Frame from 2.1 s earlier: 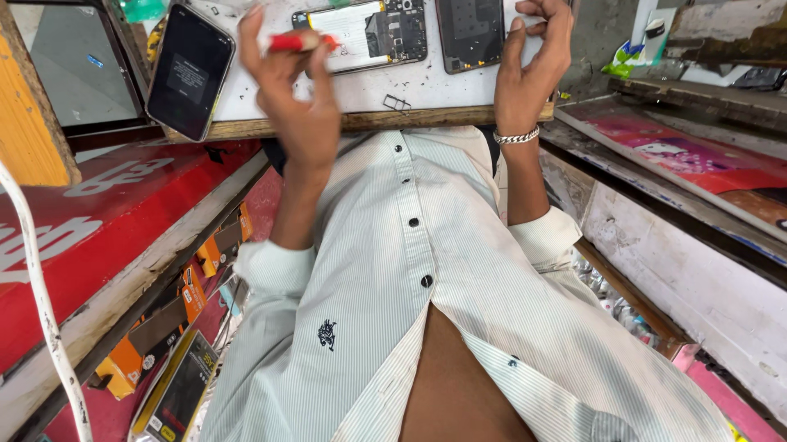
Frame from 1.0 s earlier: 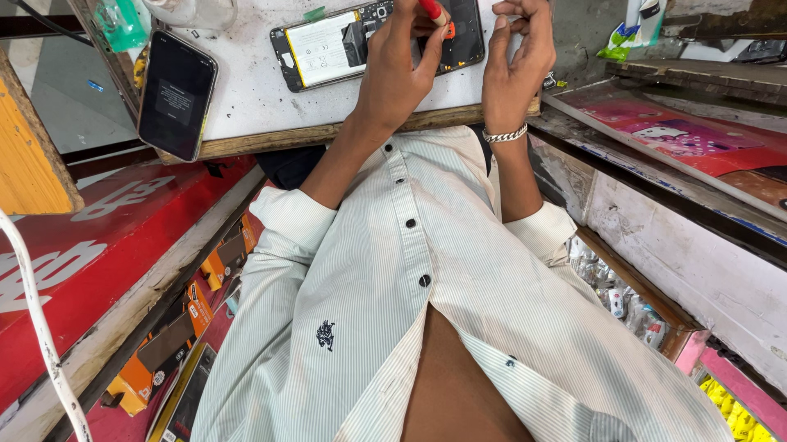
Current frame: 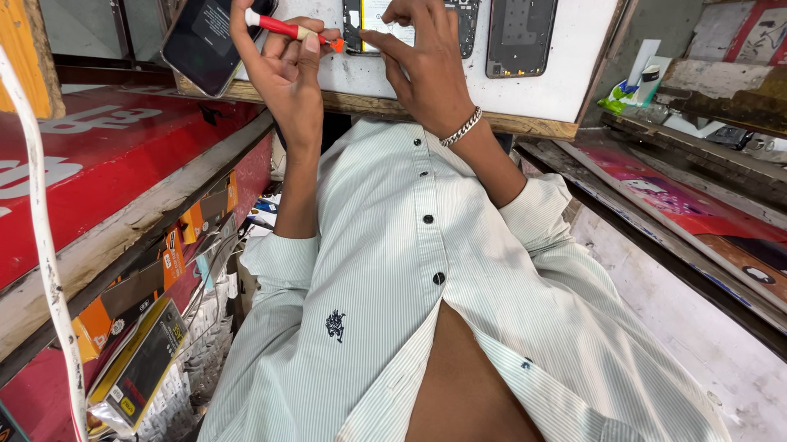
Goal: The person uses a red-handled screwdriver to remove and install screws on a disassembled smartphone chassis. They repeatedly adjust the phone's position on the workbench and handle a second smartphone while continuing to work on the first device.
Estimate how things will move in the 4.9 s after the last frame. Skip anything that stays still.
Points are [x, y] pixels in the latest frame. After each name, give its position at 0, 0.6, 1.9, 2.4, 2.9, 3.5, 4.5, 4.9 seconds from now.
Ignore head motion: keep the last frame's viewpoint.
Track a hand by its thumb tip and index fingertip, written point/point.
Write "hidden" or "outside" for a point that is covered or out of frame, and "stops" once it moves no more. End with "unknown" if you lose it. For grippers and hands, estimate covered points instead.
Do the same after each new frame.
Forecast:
red-handled screwdriver: [296, 32] [299, 34] [297, 34] [298, 35] [301, 42] [322, 53] [348, 50] [349, 49]
left hand: [314, 36]/outside [316, 38]/[252, 5] [314, 35]/outside [314, 36]/[247, 2] [321, 41]/[251, 7] [343, 50]/[297, 27] [353, 50]/[351, 21] [353, 49]/[347, 17]

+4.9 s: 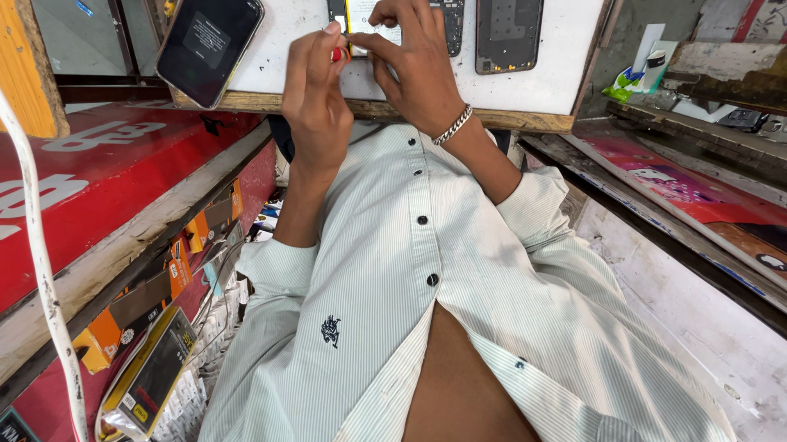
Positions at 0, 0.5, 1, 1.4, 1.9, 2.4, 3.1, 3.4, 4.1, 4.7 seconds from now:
red-handled screwdriver: [338, 54] [328, 53] [340, 49] [339, 52] [340, 53] [329, 47] [324, 49] [333, 52] [426, 3] outside
left hand: [343, 54]/[333, 23] [343, 49]/[328, 24] [348, 53]/[343, 27] [354, 53]/[336, 25] [345, 57]/[333, 30] [346, 49]/[329, 21] [345, 51]/[326, 26] [350, 55]/[334, 27] [437, 21]/outside outside
right hand: [374, 54]/[353, 34] [375, 56]/[353, 33] [378, 57]/[357, 32] [377, 55]/[355, 33] [378, 54]/[357, 32] [377, 53]/[356, 31] [377, 50]/[357, 30] [377, 52]/[357, 30] [539, 32]/[541, 11] [532, 39]/[541, 19]

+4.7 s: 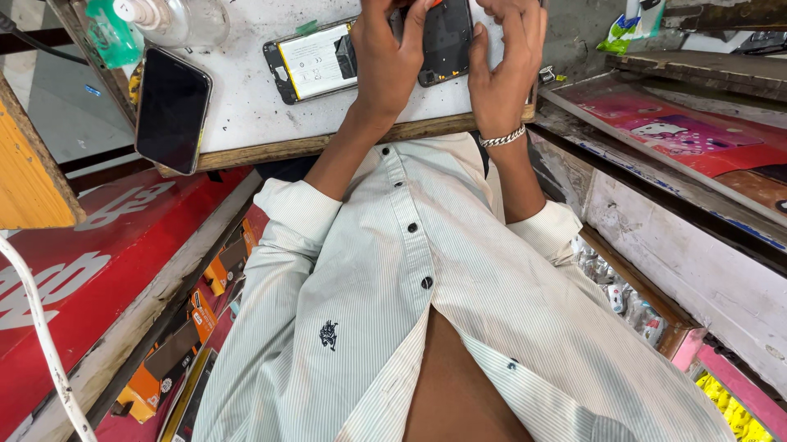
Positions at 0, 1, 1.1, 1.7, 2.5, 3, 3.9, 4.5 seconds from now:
red-handled screwdriver: [425, 4] [231, 78] [233, 77] [238, 77] [243, 80] [246, 78] [244, 77] [259, 91]
left hand: outside [255, 71]/[176, 70] [257, 69]/[178, 70] [267, 67]/[182, 74] [268, 69]/[184, 78] [272, 69]/[196, 75] [267, 69]/[182, 75] [287, 83]/[190, 87]
right hand: [483, 28]/[486, 8] [340, 87]/[305, 68] [341, 87]/[306, 68] [339, 87]/[306, 69] [338, 87]/[307, 68] [339, 87]/[307, 69] [334, 87]/[308, 63] [331, 75]/[329, 63]

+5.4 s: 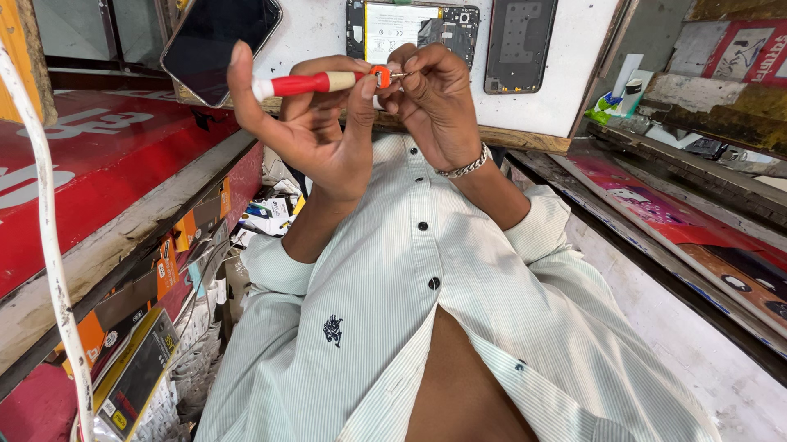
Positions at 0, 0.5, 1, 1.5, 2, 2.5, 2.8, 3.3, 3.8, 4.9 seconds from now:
red-handled screwdriver: [327, 82] [339, 102] [342, 96] [344, 93] [321, 68] [303, 30] [318, 25] [342, 22] [344, 15] [339, 12]
left hand: [366, 83]/[245, 60] [377, 96]/[271, 90] [380, 90]/[273, 84] [381, 88]/[274, 73] [364, 71]/[243, 45] [324, 25]/[261, 5] [338, 21]/outside [355, 27]/[338, 2] [345, 25]/outside [352, 11]/outside
right hand: [415, 78]/[411, 71] [417, 79]/[408, 73] [414, 76]/[408, 70] [414, 77]/[414, 65] [403, 71]/[406, 56] [381, 68]/[367, 42] [375, 73]/[364, 48] [374, 73]/[364, 49] [373, 70]/[365, 43] [375, 68]/[366, 42]

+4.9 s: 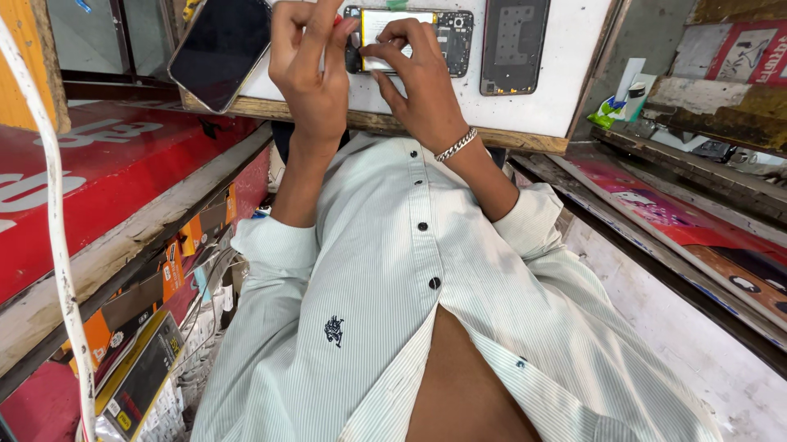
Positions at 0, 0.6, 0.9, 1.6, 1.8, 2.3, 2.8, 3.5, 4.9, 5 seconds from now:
red-handled screwdriver: [338, 22] [326, 17] [327, 19] [326, 23] [335, 25] [336, 27] [330, 19] [483, 46] [285, 50] [287, 50]
left hand: [351, 21]/outside [345, 23]/outside [342, 23]/outside [342, 28]/outside [348, 34]/outside [343, 29]/outside [343, 32]/outside [491, 60]/[485, 7] [311, 45]/[232, 27] [313, 44]/[235, 27]
right hand: [375, 76]/[366, 52] [375, 77]/[367, 51] [376, 77]/[366, 53] [374, 79]/[364, 53] [374, 78]/[365, 52] [375, 78]/[364, 52] [373, 77]/[364, 51] [543, 86]/[542, 77] [383, 81]/[366, 60] [384, 81]/[366, 59]

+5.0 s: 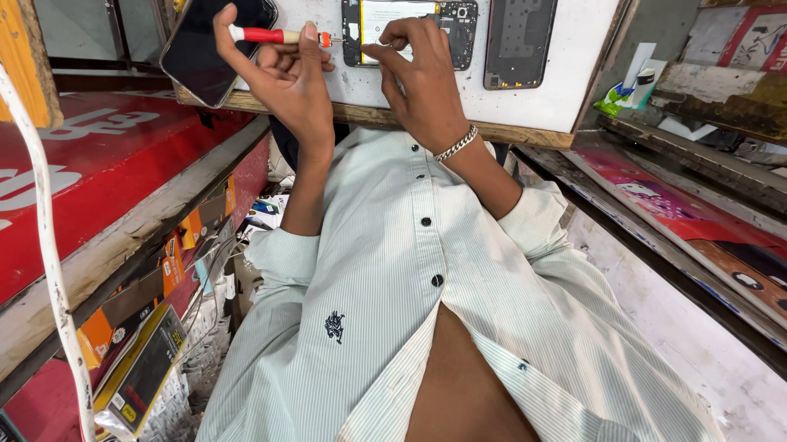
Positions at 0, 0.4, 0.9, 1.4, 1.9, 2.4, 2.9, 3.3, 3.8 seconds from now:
red-handled screwdriver: [284, 37] [289, 37] [288, 38] [292, 40] [293, 43] [294, 42] [293, 44] [293, 44] [301, 46]
left hand: [311, 30]/[229, 12] [315, 30]/[233, 12] [313, 30]/[235, 14] [316, 34]/[239, 17] [315, 35]/[239, 19] [317, 35]/[241, 19] [318, 35]/[242, 21] [318, 37]/[242, 20] [325, 38]/[256, 24]
right hand: [385, 68]/[367, 46] [384, 70]/[362, 41] [386, 79]/[348, 38] [384, 84]/[351, 41] [385, 91]/[350, 45] [384, 95]/[352, 47] stops

